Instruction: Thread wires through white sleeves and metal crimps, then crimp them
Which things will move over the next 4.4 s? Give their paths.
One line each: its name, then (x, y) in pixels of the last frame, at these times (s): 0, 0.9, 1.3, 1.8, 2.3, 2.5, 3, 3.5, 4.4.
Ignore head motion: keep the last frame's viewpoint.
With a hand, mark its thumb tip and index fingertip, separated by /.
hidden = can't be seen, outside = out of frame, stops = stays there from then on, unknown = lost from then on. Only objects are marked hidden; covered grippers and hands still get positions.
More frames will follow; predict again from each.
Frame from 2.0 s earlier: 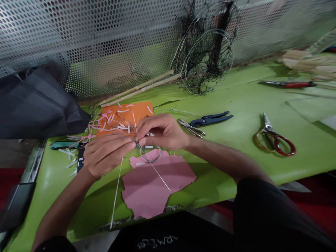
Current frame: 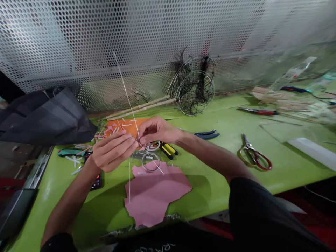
thin wire assembly with white sleeves: (139, 143) (140, 136) (144, 137) (140, 133) (138, 128) (136, 125) (132, 122) (129, 124) (133, 124)
left hand: (130, 148)/(141, 151) (131, 139)/(139, 139) (139, 138)/(142, 136) (139, 132)/(139, 134) (135, 129)/(135, 129) (132, 126)/(133, 127) (129, 125)/(131, 125) (126, 125)/(127, 125) (134, 124)/(132, 131)
right hand: (140, 145)/(139, 141) (140, 138)/(141, 137) (147, 140)/(146, 140) (148, 135)/(144, 135) (143, 127)/(141, 128) (138, 124)/(137, 127) (131, 126)/(133, 125) (128, 128)/(131, 126) (139, 130)/(133, 131)

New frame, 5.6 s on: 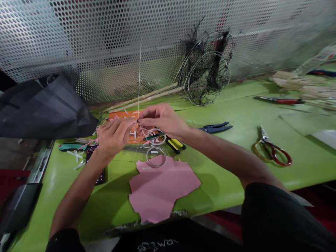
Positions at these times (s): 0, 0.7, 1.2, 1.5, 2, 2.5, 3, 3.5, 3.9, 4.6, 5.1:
thin wire assembly with white sleeves: (137, 121) (138, 122) (136, 118) (135, 115) (139, 124) (139, 125) (140, 128) (143, 127) (148, 128) stops
left hand: (130, 123)/(135, 123) (133, 121)/(135, 123) (137, 116)/(135, 125) (132, 117)/(133, 122) (135, 126)/(138, 126) (132, 127)/(137, 127) (131, 128)/(140, 130) (139, 125)/(140, 127) (148, 128)/(146, 136) (136, 132)/(146, 133) (141, 129)/(145, 130)
right hand: (137, 124)/(138, 122) (140, 123)/(141, 124) (137, 120)/(137, 121) (139, 116)/(139, 116) (139, 127)/(139, 127) (140, 127)/(140, 127) (140, 130)/(142, 130) (145, 128)/(146, 128) (156, 136)/(149, 135) (150, 133)/(149, 130) (148, 133)/(151, 132)

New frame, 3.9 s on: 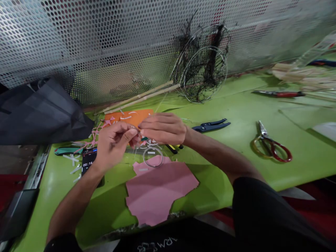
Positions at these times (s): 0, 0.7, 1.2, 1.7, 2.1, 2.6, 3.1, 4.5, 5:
thin wire assembly with white sleeves: (139, 131) (139, 133) (140, 131) (143, 131) (140, 131) (140, 135) (140, 138) (138, 133) (142, 140)
left hand: (139, 131)/(137, 139) (128, 135)/(138, 136) (133, 132)/(137, 133) (144, 130)/(141, 139) (130, 131)/(135, 132) (132, 142)/(138, 142) (129, 145)/(139, 144) (122, 137)/(134, 137) (131, 143)/(140, 144)
right hand: (148, 139)/(141, 138) (141, 136)/(142, 133) (140, 135)/(143, 134) (146, 135)/(142, 137) (144, 121)/(142, 121) (144, 138)/(142, 139) (143, 140)/(144, 140) (146, 126)/(148, 131) (145, 144)/(145, 141)

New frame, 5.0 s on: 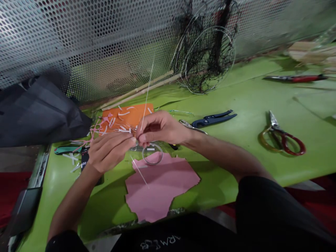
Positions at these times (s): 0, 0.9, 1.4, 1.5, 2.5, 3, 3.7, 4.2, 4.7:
thin wire assembly with white sleeves: (137, 139) (131, 131) (132, 132) (133, 132) (139, 133) (134, 133) (139, 140) (140, 135) (130, 138)
left hand: (126, 143)/(135, 144) (119, 134)/(128, 131) (124, 141)/(133, 142) (126, 141)/(134, 143) (137, 133)/(138, 141) (119, 138)/(129, 137) (124, 141)/(134, 141) (136, 135)/(138, 142) (117, 143)/(124, 143)
right hand: (140, 144)/(140, 140) (131, 134)/(134, 133) (138, 128)/(138, 129) (138, 131)/(138, 132) (148, 140)/(144, 144) (141, 128)/(141, 133) (142, 144)/(143, 141) (150, 136)/(146, 139) (138, 161)/(140, 162)

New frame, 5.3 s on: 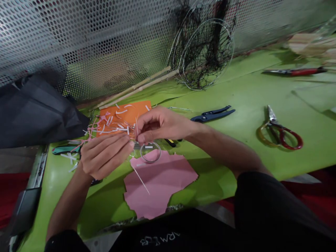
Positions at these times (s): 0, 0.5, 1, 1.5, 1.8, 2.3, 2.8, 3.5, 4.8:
thin wire assembly with white sleeves: (134, 141) (133, 134) (133, 128) (132, 135) (134, 138) (134, 129) (131, 128) (133, 130) (135, 138)
left hand: (126, 151)/(131, 151) (119, 136)/(129, 133) (124, 129)/(129, 130) (121, 142)/(128, 142) (120, 141)/(130, 138) (131, 130)/(131, 133) (126, 130)/(127, 132) (130, 130)/(129, 133) (124, 151)/(137, 154)
right hand: (137, 145)/(137, 140) (135, 135)/(137, 136) (143, 133)/(136, 134) (134, 135)/(137, 135) (138, 140)/(139, 139) (140, 130)/(140, 131) (142, 128)/(138, 127) (138, 129)/(139, 128) (139, 141)/(141, 139)

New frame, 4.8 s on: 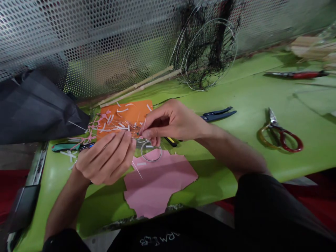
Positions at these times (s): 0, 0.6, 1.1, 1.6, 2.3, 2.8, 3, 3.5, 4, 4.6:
thin wire assembly with white sleeves: (137, 137) (136, 134) (142, 140) (137, 137) (133, 124) (128, 129) (135, 131) (138, 141) (139, 142) (135, 139)
left hand: (125, 150)/(138, 153) (124, 141)/(135, 140) (140, 139)/(140, 143) (123, 146)/(134, 145) (133, 124)/(131, 128) (121, 135)/(130, 135) (127, 144)/(138, 146) (128, 151)/(141, 157) (127, 145)/(135, 148) (122, 147)/(133, 147)
right hand: (142, 139)/(143, 138) (139, 135)/(142, 137) (147, 142)/(141, 135) (141, 140)/(140, 137) (139, 123)/(137, 124) (136, 157)/(138, 157) (142, 131)/(144, 134) (142, 143)/(141, 140) unknown

